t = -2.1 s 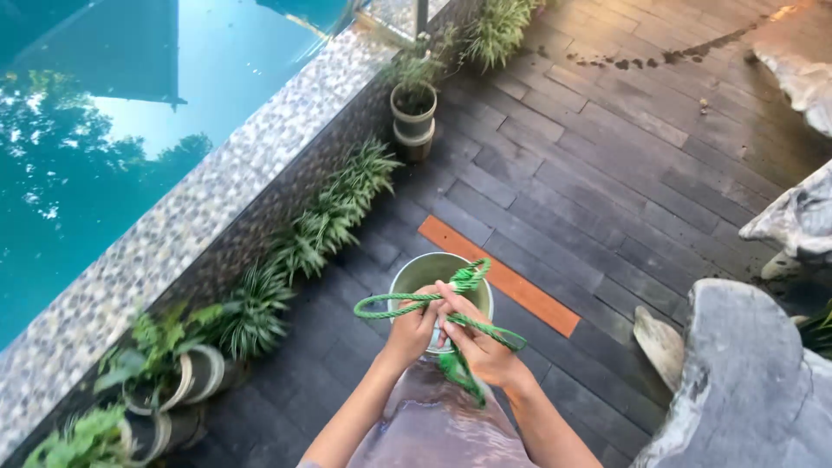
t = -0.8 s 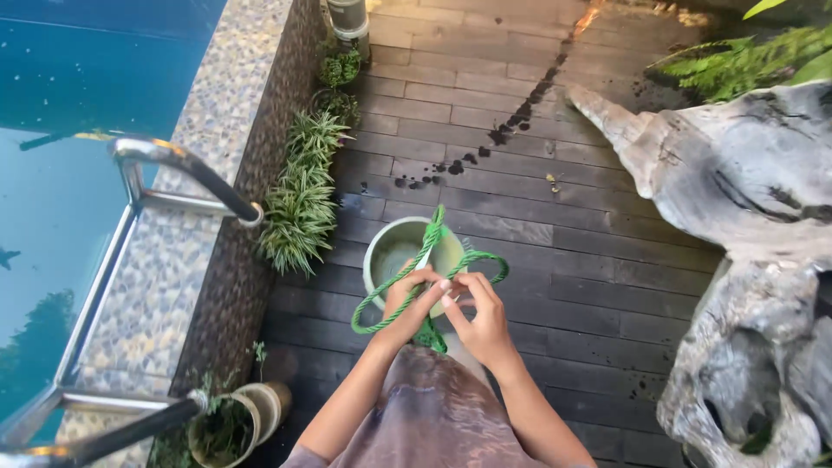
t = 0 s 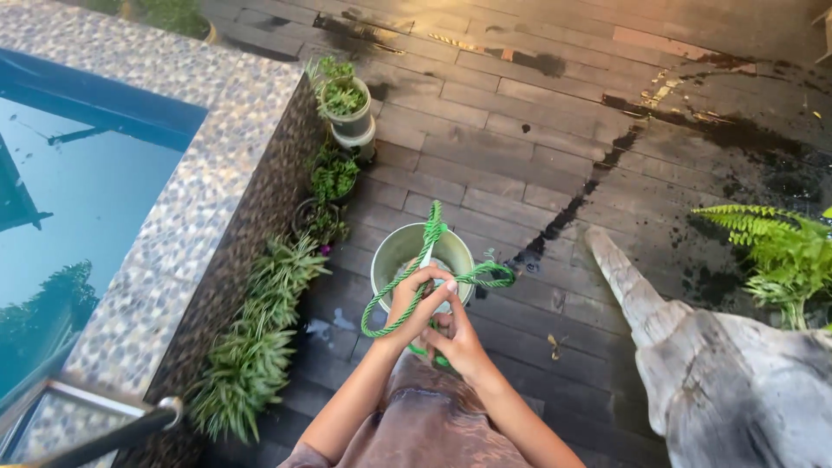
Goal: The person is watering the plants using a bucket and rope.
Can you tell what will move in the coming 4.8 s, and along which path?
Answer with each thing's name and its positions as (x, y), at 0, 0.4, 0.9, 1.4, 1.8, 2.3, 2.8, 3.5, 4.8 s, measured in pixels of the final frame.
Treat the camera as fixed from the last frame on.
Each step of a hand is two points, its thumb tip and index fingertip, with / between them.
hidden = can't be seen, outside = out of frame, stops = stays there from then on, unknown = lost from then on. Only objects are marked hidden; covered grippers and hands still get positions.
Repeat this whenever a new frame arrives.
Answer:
pale green bucket with green rope: (422, 272) (470, 122) outside outside outside outside outside outside outside
left hand: (452, 286)/(449, 281) (506, 122)/(510, 112) (564, 5)/outside outside outside outside outside outside outside
right hand: (421, 332)/(430, 294) (491, 148)/(480, 145) outside outside outside outside outside outside outside

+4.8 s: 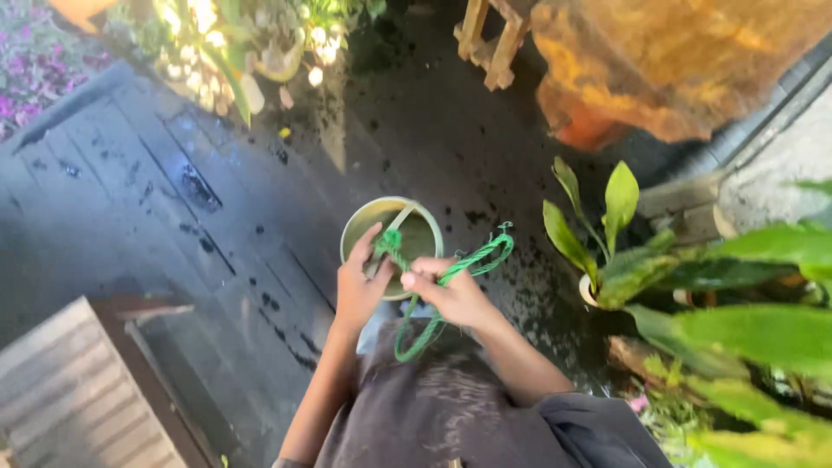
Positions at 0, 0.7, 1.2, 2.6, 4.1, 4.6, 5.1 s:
pale green bucket with green rope: (391, 247) outside outside outside outside outside outside
left hand: (389, 263)/(380, 227) outside outside outside outside outside outside
right hand: (406, 281)/(416, 294) outside outside outside outside outside outside

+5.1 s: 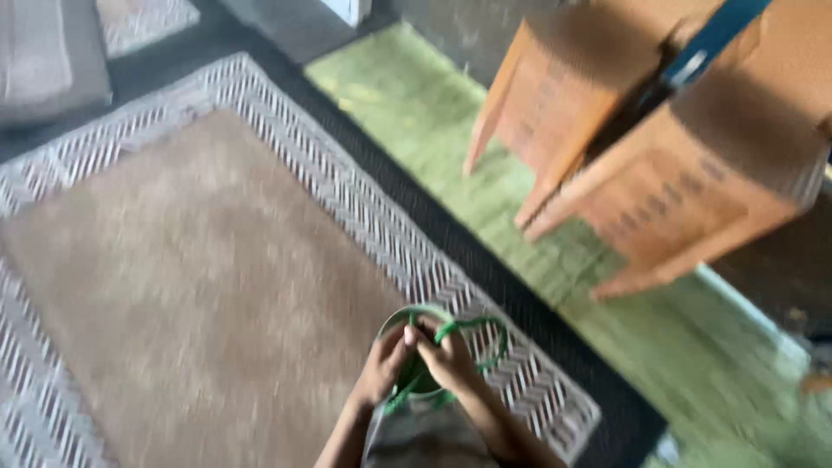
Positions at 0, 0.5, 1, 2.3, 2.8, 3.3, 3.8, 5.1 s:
pale green bucket with green rope: (422, 351) (358, 131) (428, 21) outside outside outside outside (534, 20)
left hand: (409, 342)/(415, 327) (400, 138)/(406, 141) (404, 18)/(410, 26) outside outside outside outside (495, 8)/(494, 15)
right hand: (410, 339)/(408, 341) (406, 129)/(404, 141) (401, 2)/(403, 16) outside outside outside outside (575, 37)/(568, 36)

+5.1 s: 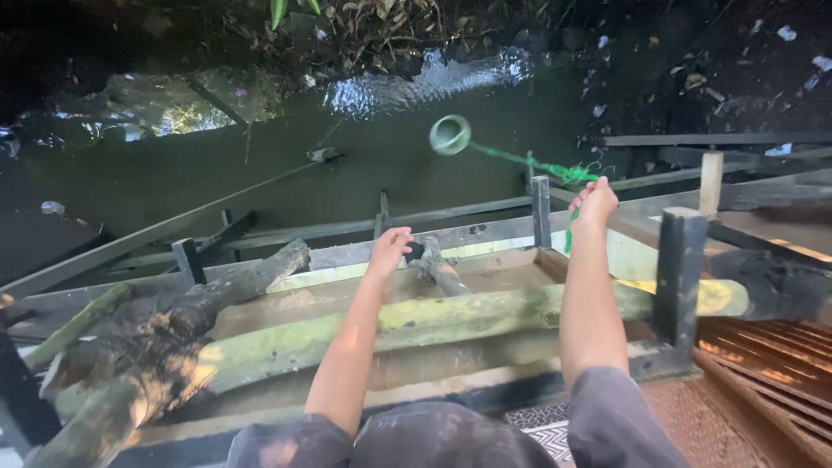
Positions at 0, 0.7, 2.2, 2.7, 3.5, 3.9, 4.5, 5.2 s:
pale green bucket with green rope: (450, 135) (483, 114) (392, 135) (391, 144) (303, 251) (305, 247) (358, 261) (383, 272)
left hand: (406, 234)/(409, 230) (370, 219)/(369, 218) (374, 232)/(374, 229) (374, 235)/(374, 230) (385, 223)/(389, 215) (315, 303)/(336, 329) (356, 251)/(357, 216) (474, 272)/(463, 293)
right hand: (603, 175)/(590, 186) (437, 204)/(446, 194) (396, 210)/(394, 205) (406, 209)/(410, 211) (709, 333)/(648, 344) (338, 211)/(347, 219) (336, 236)/(359, 253) (436, 230)/(425, 227)

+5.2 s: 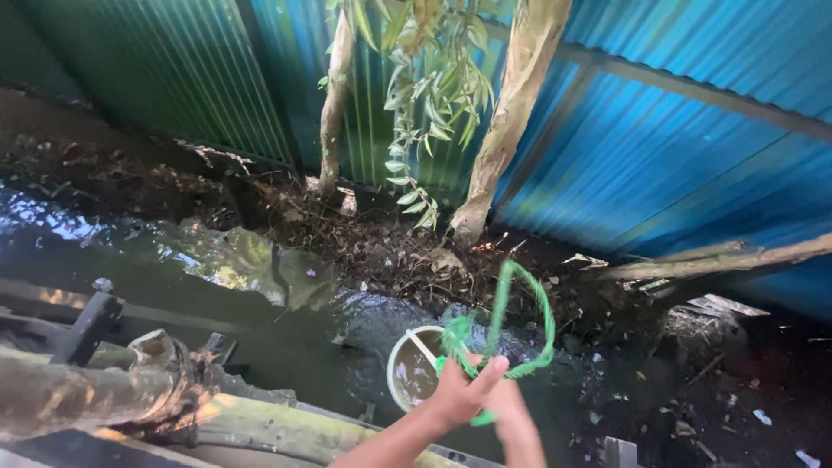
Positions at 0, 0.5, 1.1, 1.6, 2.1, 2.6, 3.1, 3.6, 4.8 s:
pale green bucket with green rope: (430, 369) (423, 380) (429, 372) outside outside outside hidden hidden hidden
left hand: (501, 364)/(487, 387) (445, 342)/(445, 359) outside outside outside outside outside unknown
right hand: (470, 365)/(460, 365) (444, 348)/(440, 374) (432, 335)/(446, 334) (286, 447)/(316, 446) outside unknown

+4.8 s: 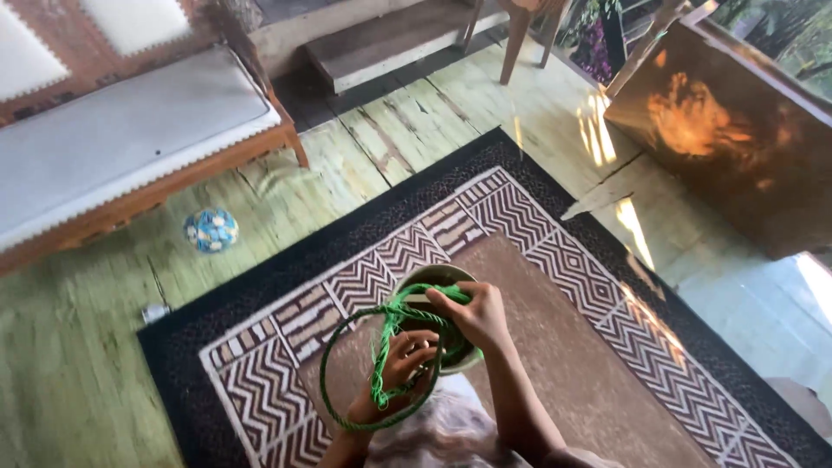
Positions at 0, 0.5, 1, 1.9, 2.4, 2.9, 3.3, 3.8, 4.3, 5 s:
pale green bucket with green rope: (438, 319) (401, 129) (378, 3) outside outside outside outside outside outside outside
left hand: (430, 370)/(438, 352) (395, 166)/(405, 150) (379, 28)/(380, 16) outside outside outside outside outside outside outside
right hand: (432, 294)/(441, 301) (379, 105)/(395, 116) outside outside outside outside outside outside outside outside

